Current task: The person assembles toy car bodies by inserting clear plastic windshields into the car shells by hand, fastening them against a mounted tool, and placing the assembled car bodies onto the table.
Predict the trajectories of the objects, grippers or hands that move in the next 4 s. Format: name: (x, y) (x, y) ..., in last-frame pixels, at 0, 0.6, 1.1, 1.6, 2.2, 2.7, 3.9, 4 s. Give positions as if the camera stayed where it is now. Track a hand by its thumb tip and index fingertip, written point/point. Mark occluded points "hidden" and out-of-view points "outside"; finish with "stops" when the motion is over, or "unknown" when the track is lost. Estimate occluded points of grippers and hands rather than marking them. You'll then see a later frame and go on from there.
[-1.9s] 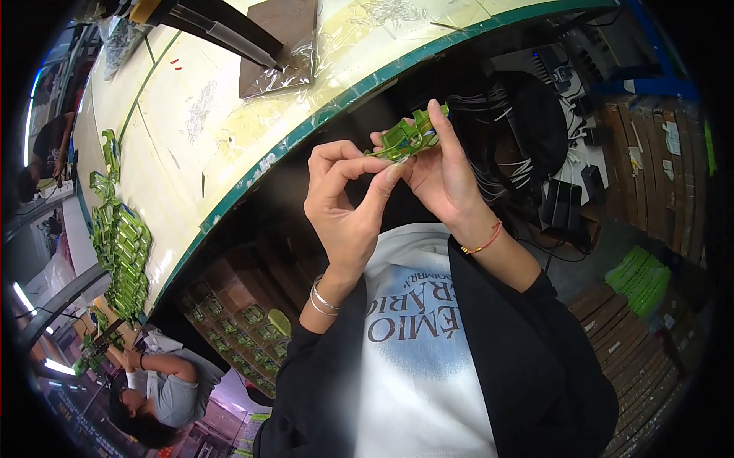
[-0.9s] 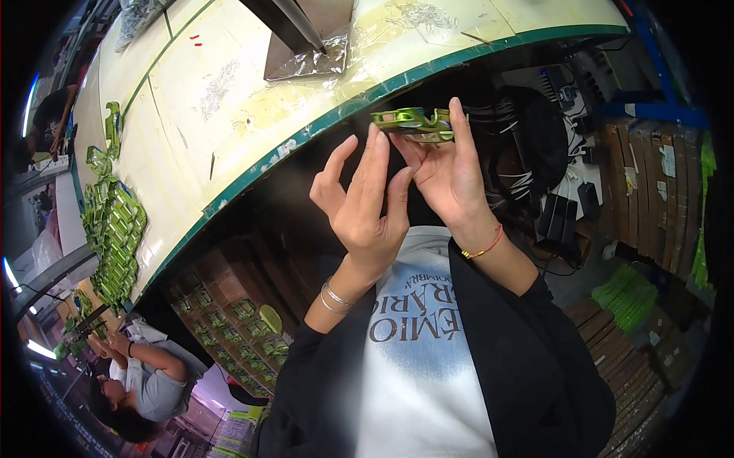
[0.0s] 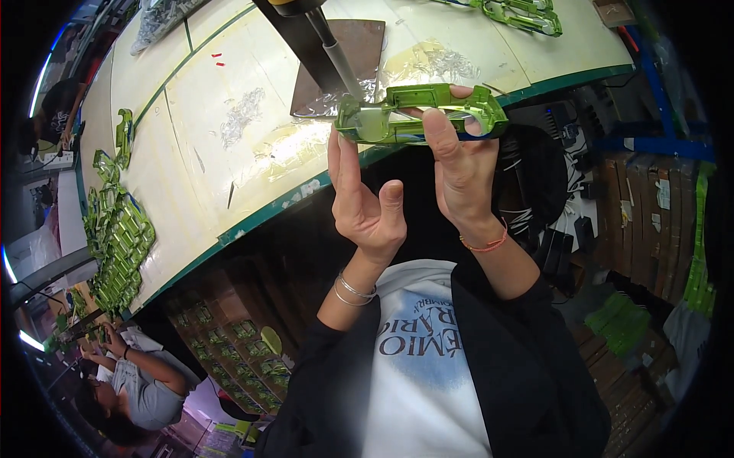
green toy car shell: (421, 116) (423, 112) (425, 110) (418, 116) (432, 116) (431, 124) stops
left hand: (399, 178)/(342, 133) (406, 178)/(351, 130) (393, 179)/(352, 128) (360, 160)/(336, 122) (363, 153)/(346, 114) (361, 149)/(346, 113) (372, 144)/(358, 105) (372, 144)/(358, 106)
right hand: (423, 120)/(450, 86) (431, 115)/(459, 79) (434, 114)/(462, 78) (386, 134)/(455, 91) (387, 139)/(474, 93) (387, 146)/(477, 104) (391, 140)/(480, 103) (391, 139)/(480, 104)

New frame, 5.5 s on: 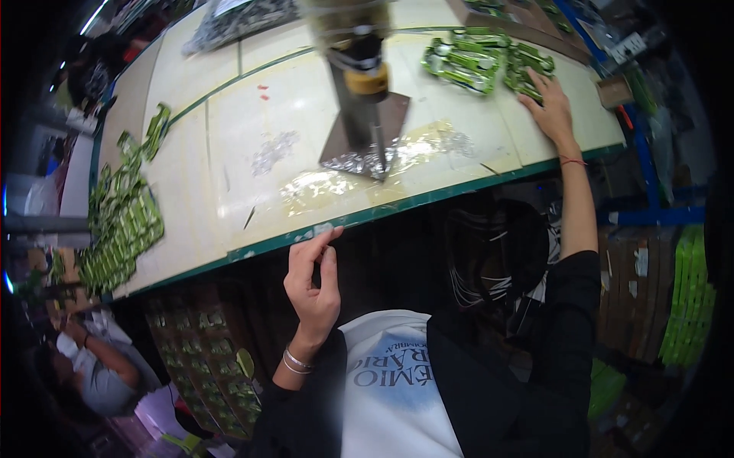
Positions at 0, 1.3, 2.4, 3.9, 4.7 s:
green toy car shell: (524, 82) (513, 105) stops
green toy car shell: (156, 129) (326, 263) (394, 257) (391, 263) (397, 266)
left hand: (331, 251)/(332, 232) (312, 287)/(308, 280) (296, 202)/(291, 198) (358, 267)/(361, 261) (355, 275)/(352, 273)
right hand: (521, 97)/(528, 69) (329, 292)/(332, 230) (420, 251)/(393, 227) (415, 248)/(386, 239) (432, 242)/(391, 240)

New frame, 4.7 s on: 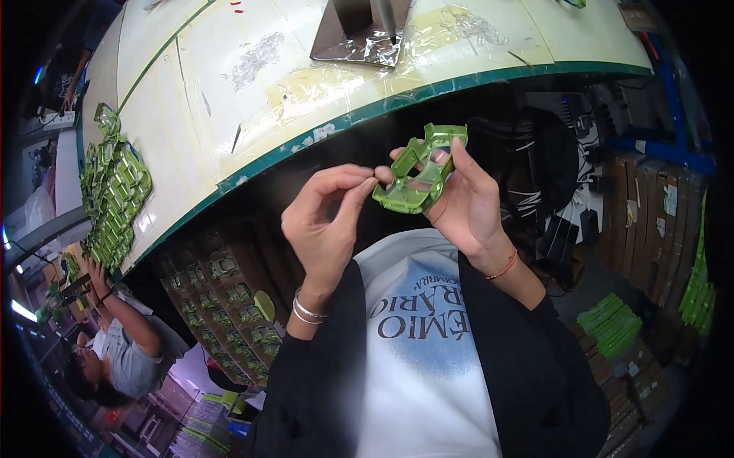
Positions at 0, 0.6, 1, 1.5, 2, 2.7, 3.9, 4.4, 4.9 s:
green toy car shell: (421, 169) (472, 147) (447, 160) (430, 164) (420, 176) (409, 175) (376, 204) (394, 191) (422, 187)
left hand: (369, 185)/(365, 182) (333, 183)/(332, 177) (241, 122)/(234, 119) (252, 111)/(249, 104) (257, 118)/(251, 115) (277, 178)/(270, 175) (319, 216)/(314, 207) (340, 213)/(339, 202) (256, 184)/(248, 182)
right hand: (463, 137)/(411, 139) (515, 128)/(458, 120) (486, 133)/(439, 122) (467, 135)/(425, 125) (457, 145)/(417, 134) (447, 145)/(402, 137) (418, 158)/(361, 147) (433, 152)/(379, 156) (465, 154)/(408, 145)

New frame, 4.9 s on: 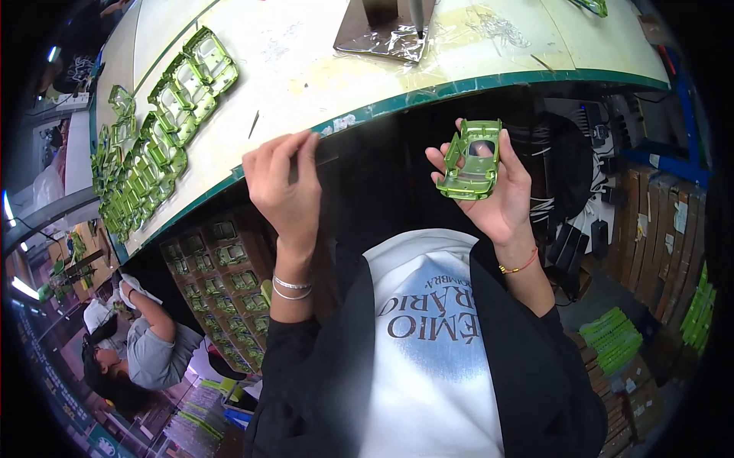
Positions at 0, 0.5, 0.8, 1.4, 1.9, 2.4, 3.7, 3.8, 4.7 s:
green toy car shell: (470, 160) (453, 166) (450, 166) (434, 166) (435, 165) (433, 168) (428, 158) (425, 161) (420, 164)
left hand: (314, 141)/(308, 136) (319, 124)/(317, 111) (322, 140)/(319, 124) (311, 139)/(299, 140) (309, 129)/(305, 129) (309, 146)/(303, 135) (378, 186)/(384, 174) (383, 185)/(387, 176) (379, 196)/(371, 196)
right hand: (509, 134)/(460, 123) (490, 136)/(444, 127) (486, 135)/(441, 128) (466, 135)/(431, 131) (468, 134)/(433, 130) (467, 136)/(424, 130) (461, 127)/(419, 140) (463, 128)/(418, 139) (464, 134)/(421, 140)

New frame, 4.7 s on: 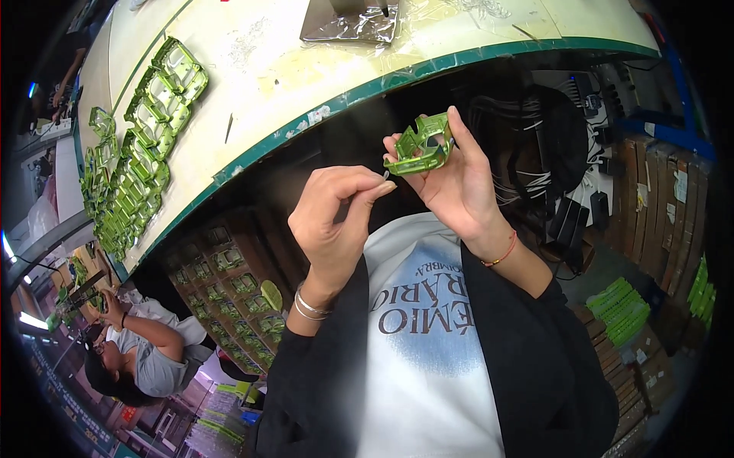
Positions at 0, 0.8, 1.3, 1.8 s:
green toy car shell: (419, 145) (413, 151) (437, 144) (506, 129)
left hand: (380, 182)/(371, 182) (390, 183)/(385, 175) (414, 171)/(425, 154) (480, 47)/(482, 31)
right hand: (462, 111)/(417, 120) (447, 113)/(423, 131) (461, 109)/(440, 127) (527, 111)/(498, 115)

